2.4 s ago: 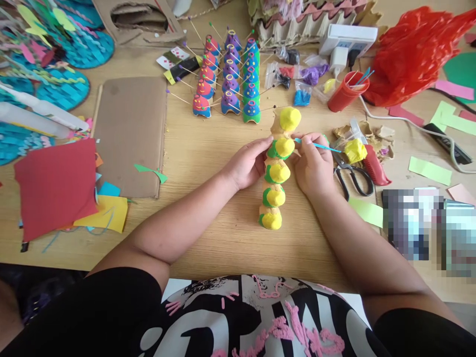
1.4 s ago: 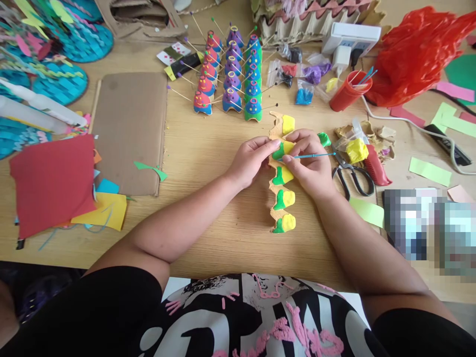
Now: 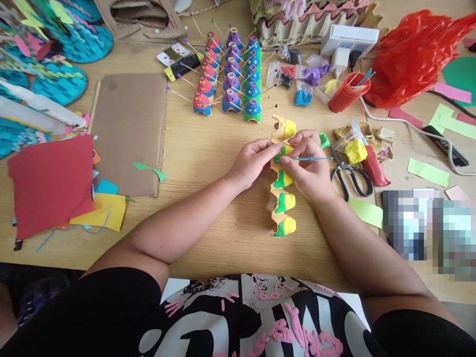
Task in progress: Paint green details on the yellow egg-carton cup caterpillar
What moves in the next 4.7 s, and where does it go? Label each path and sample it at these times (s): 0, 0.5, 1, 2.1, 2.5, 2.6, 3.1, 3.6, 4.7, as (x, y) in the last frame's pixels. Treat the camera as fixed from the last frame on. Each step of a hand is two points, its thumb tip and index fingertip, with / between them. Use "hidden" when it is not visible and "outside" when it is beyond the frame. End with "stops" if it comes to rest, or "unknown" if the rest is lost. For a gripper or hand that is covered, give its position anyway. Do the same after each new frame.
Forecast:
yellow and green egg-carton caterpillar: (283, 178) (282, 179) (283, 179) (282, 180) (283, 177) (282, 177) (282, 177) (278, 169) (280, 175)
thin blue stick tool: (308, 159) (309, 160) (309, 160) (309, 159) (321, 155) (319, 157) (318, 153) (328, 143) hidden
left hand: (284, 142)/(276, 158) (284, 142)/(275, 158) (284, 143)/(276, 158) (284, 144)/(275, 159) (282, 139)/(274, 153) (282, 139)/(273, 153) (284, 139)/(275, 153) (277, 130)/(276, 144) (282, 138)/(275, 151)
right hand: (278, 161)/(288, 158) (278, 161)/(290, 162) (277, 162)/(291, 163) (278, 160)/(292, 162) (288, 153)/(294, 155) (287, 154)/(295, 157) (287, 153)/(295, 155) (325, 127)/(307, 132) (306, 134)/(282, 148)

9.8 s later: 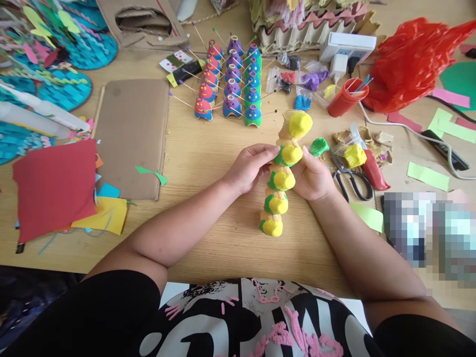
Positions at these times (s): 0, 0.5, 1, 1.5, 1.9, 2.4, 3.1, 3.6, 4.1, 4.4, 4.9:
left hand: (280, 143)/(276, 153) (279, 141)/(277, 153) (273, 139)/(278, 146) (274, 135)/(281, 150) (272, 134)/(283, 147) (273, 134)/(283, 148) (272, 136)/(282, 148) (268, 132)/(280, 143) (270, 132)/(279, 148) (277, 140)/(275, 150) (281, 142)/(278, 153)
right hand: (304, 141)/(287, 154) (297, 149)/(285, 156) (300, 145)/(285, 152) (298, 150)/(291, 160) (291, 153)/(289, 164) (290, 153)/(289, 166) (300, 149)/(289, 161) (289, 156)/(288, 162) (299, 151)/(292, 156) (303, 144)/(288, 152) (299, 144)/(287, 150)

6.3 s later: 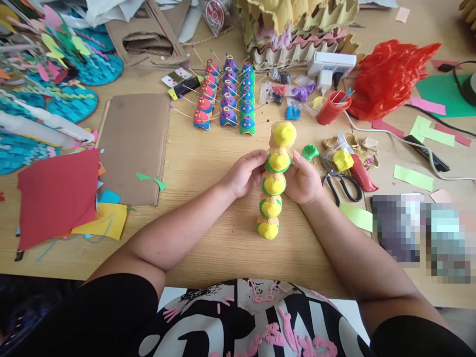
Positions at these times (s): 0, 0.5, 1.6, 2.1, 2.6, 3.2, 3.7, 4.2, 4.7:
left hand: (270, 148)/(266, 158) (268, 147)/(267, 155) (272, 149)/(271, 157) (276, 158)/(275, 160) (275, 157)/(277, 160) (273, 151)/(271, 159) stops
right hand: (292, 147)/(276, 157) (286, 147)/(276, 154) (287, 153)/(278, 154) (287, 157)/(286, 162) (288, 158)/(283, 160) (290, 157)/(283, 157) (289, 157)/(283, 156) (281, 161)/(284, 162) (288, 159)/(282, 159)

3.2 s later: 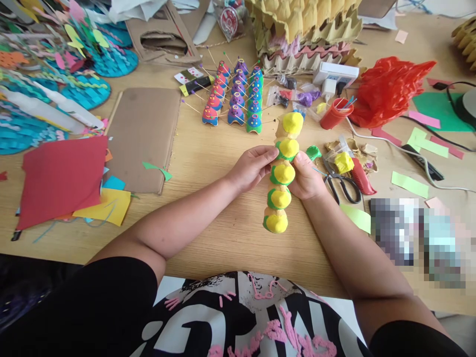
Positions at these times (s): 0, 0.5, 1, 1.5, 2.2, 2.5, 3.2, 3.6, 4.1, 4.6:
left hand: (281, 146)/(276, 155) (278, 146)/(275, 154) (280, 142)/(276, 156) (279, 143)/(276, 155) (283, 151)/(282, 160) (284, 155)/(281, 161) (282, 155)/(279, 159) (283, 153)/(279, 158) (276, 142)/(284, 154) (274, 140)/(286, 153)
right hand: (296, 153)/(288, 155) (295, 153)/(288, 154) (287, 156)/(289, 159) (295, 155)/(287, 156) (297, 151)/(289, 154) (298, 153)/(292, 156) (297, 154)/(291, 159) (294, 154)/(290, 159) (295, 153)/(288, 158) (288, 160)/(289, 161)

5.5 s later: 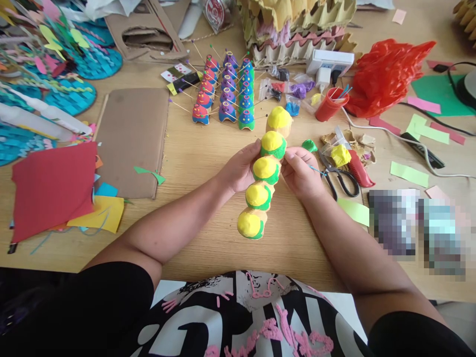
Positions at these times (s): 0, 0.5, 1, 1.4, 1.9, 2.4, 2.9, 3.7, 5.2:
thin blue stick tool: (312, 168) (306, 169) (310, 172) (311, 171) (308, 167) (309, 165) (304, 163) (295, 166) (302, 163)
left hand: (258, 133)/(279, 154) (265, 138)/(274, 149) (259, 126)/(271, 152) (261, 128)/(270, 154) (263, 132)/(273, 153) (262, 133)/(272, 152) (270, 139)/(267, 155) (271, 139)/(266, 152) (272, 141)/(270, 153)
right hand: (287, 150)/(282, 158) (285, 150)/(280, 158) (284, 152)/(278, 161) (285, 151)/(279, 162) (284, 153)/(280, 161) (285, 152)/(281, 158) (277, 158)/(277, 156) (270, 163)/(279, 141) (283, 153)/(286, 137)

